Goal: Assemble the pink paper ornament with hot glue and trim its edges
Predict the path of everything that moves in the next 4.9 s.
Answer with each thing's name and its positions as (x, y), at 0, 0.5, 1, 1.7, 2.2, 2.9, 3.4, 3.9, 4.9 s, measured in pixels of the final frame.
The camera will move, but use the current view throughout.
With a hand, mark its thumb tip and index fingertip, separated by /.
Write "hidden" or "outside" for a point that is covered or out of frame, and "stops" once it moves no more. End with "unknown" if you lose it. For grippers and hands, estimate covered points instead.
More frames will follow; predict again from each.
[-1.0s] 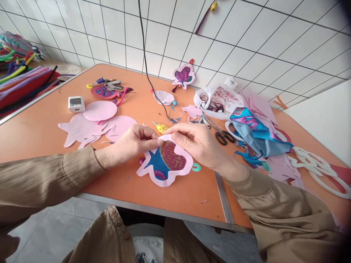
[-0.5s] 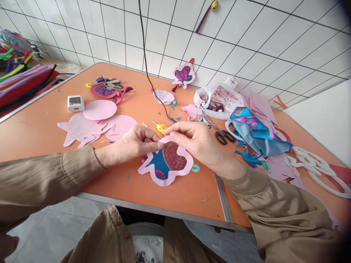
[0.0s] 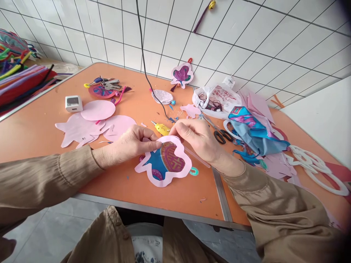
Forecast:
right hand: (171, 121)/(176, 142) (162, 136)/(181, 142) (185, 117)/(173, 121) (196, 112)/(195, 129) unknown

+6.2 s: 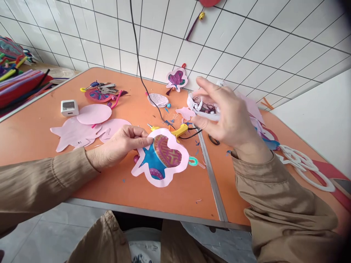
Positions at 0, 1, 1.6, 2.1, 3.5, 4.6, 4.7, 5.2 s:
pink paper ornament with blue and purple fabric: (161, 157) (157, 158) (155, 154) (156, 156) (152, 149) (156, 156) (156, 156) (154, 152)
yellow hot glue gun: (173, 131) (173, 131) (173, 131) (173, 131) (173, 131) (173, 131) (166, 136) (175, 121)
left hand: (159, 141)/(147, 152) (162, 141)/(153, 147) (163, 143)/(153, 146) (163, 151)/(155, 151) (163, 147)/(154, 143) (156, 149)/(158, 156) (157, 149)/(156, 153) (159, 148)/(153, 150)
right hand: (191, 113)/(188, 91) (163, 144)/(160, 145) (167, 140)/(156, 130) (164, 140)/(156, 135) (165, 145)/(150, 145) (187, 132)/(167, 129) (186, 133)/(163, 127) (177, 127)/(170, 125)

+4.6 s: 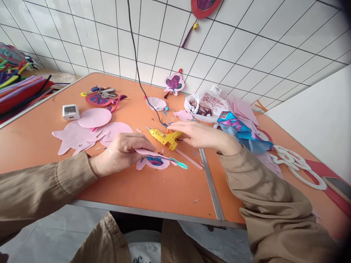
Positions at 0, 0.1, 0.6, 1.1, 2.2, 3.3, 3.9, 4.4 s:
pink paper ornament with blue and purple fabric: (155, 157) (155, 157) (153, 154) (152, 150) (150, 151) stops
yellow hot glue gun: (165, 138) (165, 138) (172, 124) hidden (198, 155) (200, 158) (197, 159) (190, 163)
left hand: (155, 151)/(157, 157) (156, 151)/(155, 155) (157, 150)/(152, 152) (157, 143)/(151, 147) (154, 145)/(154, 149) (151, 144)/(152, 149) (146, 144)/(152, 149) (149, 147)/(151, 150)
right hand: (185, 135)/(166, 131) (184, 136)/(162, 129) (175, 130)/(168, 127) (203, 150)/(210, 144) (193, 144)/(208, 151) (194, 146)/(207, 155) (194, 146)/(206, 155) (191, 149)/(208, 157)

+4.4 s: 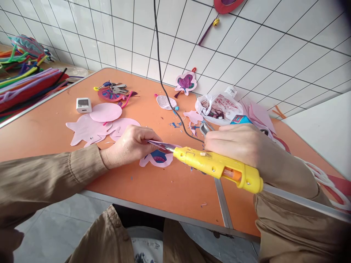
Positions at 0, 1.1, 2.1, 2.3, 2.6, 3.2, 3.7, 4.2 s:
yellow hot glue gun: (217, 166) (218, 173) (224, 174) (223, 175) (218, 174) (211, 173) (215, 174) (214, 174)
left hand: (159, 145)/(161, 149) (166, 147)/(159, 149) (169, 148)/(164, 149) (168, 147)/(164, 150) (166, 148)/(163, 150) (163, 148)/(160, 151) (166, 149)/(163, 150) (166, 150)/(162, 151)
right hand: (204, 151)/(222, 161) (226, 143)/(235, 165) (226, 144)/(240, 166) (226, 145)/(240, 167) (223, 144)/(234, 166) (223, 142)/(230, 167) (227, 144)/(235, 169) (224, 144)/(232, 169)

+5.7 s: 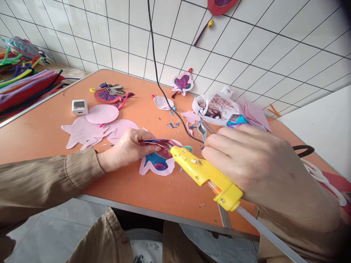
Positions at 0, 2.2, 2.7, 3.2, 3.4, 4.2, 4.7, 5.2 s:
pink paper ornament with blue and purple fabric: (159, 156) (159, 156) (162, 154) (164, 180) (164, 178) (163, 164) (163, 169) (164, 166)
yellow hot glue gun: (206, 174) (202, 171) (223, 168) (178, 135) (166, 145) (167, 142) stops
left hand: (161, 148)/(158, 151) (164, 151)/(157, 152) (167, 151)/(157, 150) (166, 173)/(159, 171) (168, 173)/(158, 170) (170, 159)/(164, 160) (172, 163)/(162, 164) (170, 159)/(163, 159)
right hand: (214, 146)/(220, 166) (212, 142)/(218, 165) (221, 142)/(222, 157) (177, 137)/(171, 129) (180, 145)/(159, 130) (164, 156)/(168, 158) (164, 151)/(175, 166) (161, 180)/(158, 144)

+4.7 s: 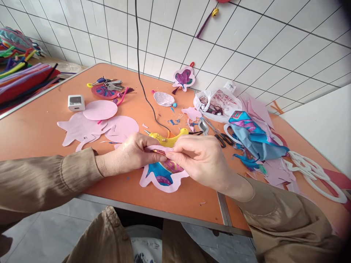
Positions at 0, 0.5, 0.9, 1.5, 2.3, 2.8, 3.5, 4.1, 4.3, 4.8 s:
left hand: (172, 161)/(162, 162) (171, 157)/(163, 156) (172, 155)/(158, 156) (169, 158)/(163, 156) (168, 144)/(153, 157) (169, 145)/(150, 157) (171, 140)/(150, 155) (173, 148)/(160, 159) (171, 150)/(162, 163) (171, 157)/(163, 160)
right hand: (164, 149)/(176, 164) (161, 179)/(158, 142) (211, 117)/(206, 147) (168, 146)/(174, 157) (171, 144)/(176, 152) (168, 144)/(173, 149) (166, 145)/(174, 149) (164, 145)/(171, 148) (164, 145)/(173, 154) (166, 143)/(173, 151)

